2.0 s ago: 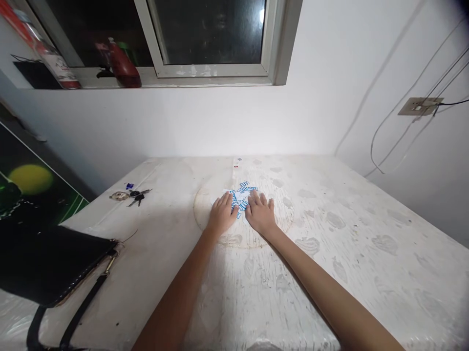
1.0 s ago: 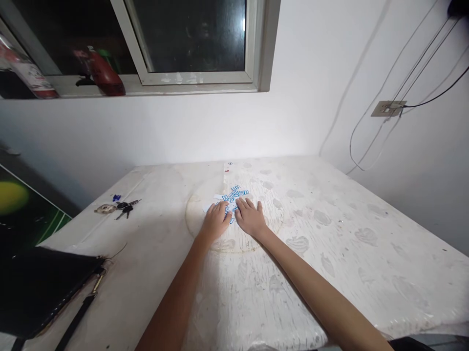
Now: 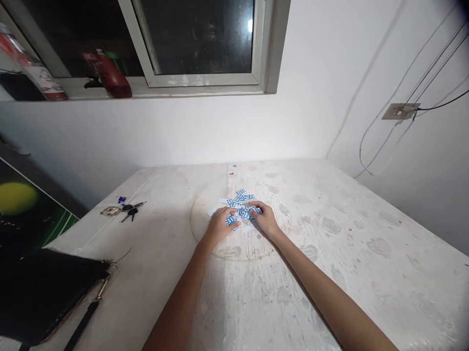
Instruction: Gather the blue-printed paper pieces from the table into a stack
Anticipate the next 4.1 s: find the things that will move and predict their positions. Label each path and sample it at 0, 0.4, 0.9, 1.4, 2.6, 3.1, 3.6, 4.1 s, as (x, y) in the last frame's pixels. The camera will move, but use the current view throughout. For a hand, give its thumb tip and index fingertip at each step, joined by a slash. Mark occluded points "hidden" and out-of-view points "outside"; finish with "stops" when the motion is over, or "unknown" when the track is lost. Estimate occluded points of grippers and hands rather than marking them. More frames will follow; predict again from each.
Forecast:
stack of blue-printed paper pieces: (252, 212) (254, 205) (255, 247) (259, 255) (253, 264) (253, 265) (258, 264) (259, 264)
left hand: (238, 222)/(237, 213) (239, 215)/(239, 209) (250, 238)/(255, 240) (255, 260)/(261, 251) (252, 271)/(256, 268) (253, 272)/(256, 274) (262, 280)/(264, 267) (256, 269)/(262, 269)
right hand: (251, 210)/(248, 204) (257, 204)/(258, 201) (254, 245)/(259, 240) (258, 253)/(256, 248) (269, 259)/(255, 263) (280, 261)/(253, 262) (268, 266)/(252, 241) (265, 263)/(261, 264)

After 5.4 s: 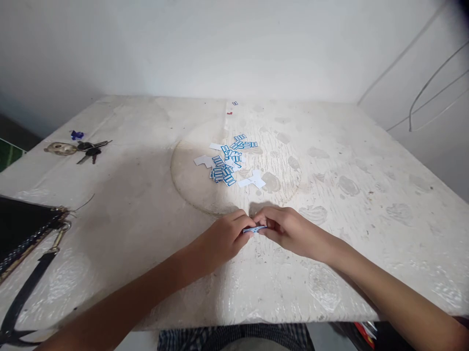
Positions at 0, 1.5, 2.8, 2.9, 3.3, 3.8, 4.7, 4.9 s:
blue-printed paper piece with white back: (252, 179) (252, 179) (252, 179) (252, 179) (252, 179) (244, 173) (248, 179) (248, 179)
right hand: (265, 228)/(260, 232) (268, 232)/(275, 232) (264, 232)/(259, 235) (261, 234)/(261, 238) (256, 231)/(255, 237) (249, 172)/(241, 173) (260, 181)/(264, 179) (251, 172)/(250, 173)

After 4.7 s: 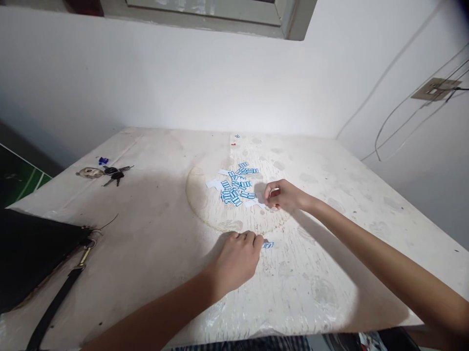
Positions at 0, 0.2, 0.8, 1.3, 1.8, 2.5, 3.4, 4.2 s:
blue-printed paper piece with white back: (254, 200) (254, 200) (254, 200) (254, 200) (254, 200) (253, 200) (259, 217) (261, 219)
blue-printed paper piece: (248, 193) (248, 193) (248, 190) (247, 190) (270, 233) hidden hidden hidden
right hand: (265, 201)/(269, 200) (257, 194)/(256, 195) (251, 197)/(247, 192) (253, 198)/(244, 187) (273, 233)/(277, 232) (261, 205)/(256, 195) (269, 237)/(255, 222) (269, 230)/(258, 215)

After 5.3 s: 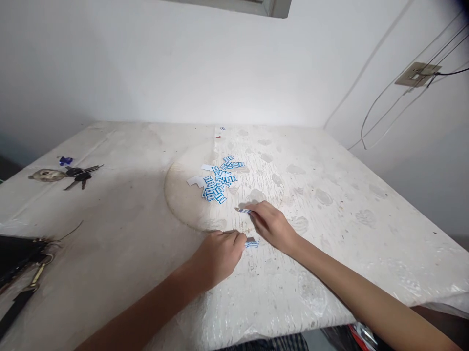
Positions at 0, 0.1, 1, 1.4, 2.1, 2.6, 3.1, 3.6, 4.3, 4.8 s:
stack of blue-printed paper pieces: (251, 244) (251, 244) (251, 245) (250, 247) (253, 244) (252, 245) (251, 246) (249, 247) (249, 247) (236, 219)
blue-printed paper piece with white back: (245, 210) (256, 207) (254, 242) hidden hidden hidden hidden hidden hidden hidden
blue-printed paper piece: (228, 160) (228, 160) (228, 160) (228, 160) (228, 160) (228, 160) (223, 162) (221, 168) (231, 173) (248, 195)
left hand: (238, 244)/(239, 250) (240, 245)/(241, 246) (241, 249)/(241, 247) (243, 250)/(244, 249) (240, 248)/(244, 253) (233, 248)/(242, 251) (236, 247)/(241, 250) (237, 250)/(240, 249) (237, 252)/(241, 249) (226, 220)/(226, 221)
right hand: (255, 214)/(243, 207) (258, 209)/(249, 203) (267, 245)/(254, 235) (264, 251)/(253, 236) (258, 246)/(245, 240) (282, 201)/(278, 183) (218, 163)/(218, 160) (219, 172)/(220, 170) (224, 171)/(224, 171) (249, 195)/(248, 193)

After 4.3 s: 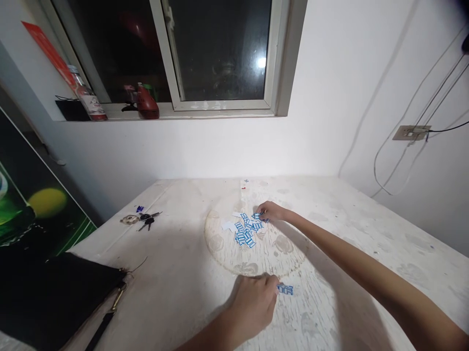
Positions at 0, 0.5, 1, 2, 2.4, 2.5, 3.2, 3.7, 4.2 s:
stack of blue-printed paper pieces: (285, 289) (270, 260) (268, 259) (272, 261) stops
blue-printed paper piece: (261, 216) (280, 234) (272, 255) hidden hidden hidden hidden hidden hidden
left hand: (274, 292)/(278, 292) (262, 259)/(261, 261) (267, 264)/(265, 261) (266, 263)/(266, 261) (263, 263)/(265, 265) stops
right hand: (255, 215)/(255, 215) (280, 235)/(279, 234) (279, 258)/(271, 260) (280, 262)/(267, 249) (279, 261)/(269, 257) (278, 260)/(271, 258) (278, 261)/(273, 261) (278, 227)/(270, 225) (261, 221)/(260, 216)

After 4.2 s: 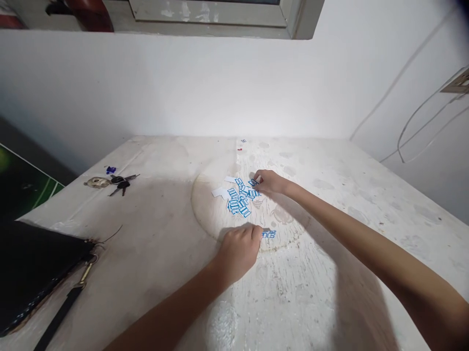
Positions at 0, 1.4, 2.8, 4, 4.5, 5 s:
blue-printed paper piece: (256, 182) (274, 230) hidden hidden hidden hidden
blue-printed paper piece: (253, 194) (253, 194) (245, 189) (236, 183) (268, 194) (271, 222)
left hand: (254, 236)/(256, 240) (264, 244)/(260, 235) (255, 237)/(260, 234) (254, 239)/(260, 235) (255, 234)/(260, 231) (264, 244)/(260, 228)
right hand: (255, 188)/(254, 183) (281, 235)/(279, 237) (246, 196)/(242, 191) (240, 186)/(228, 173) (269, 193)/(263, 189) (271, 230)/(281, 232)

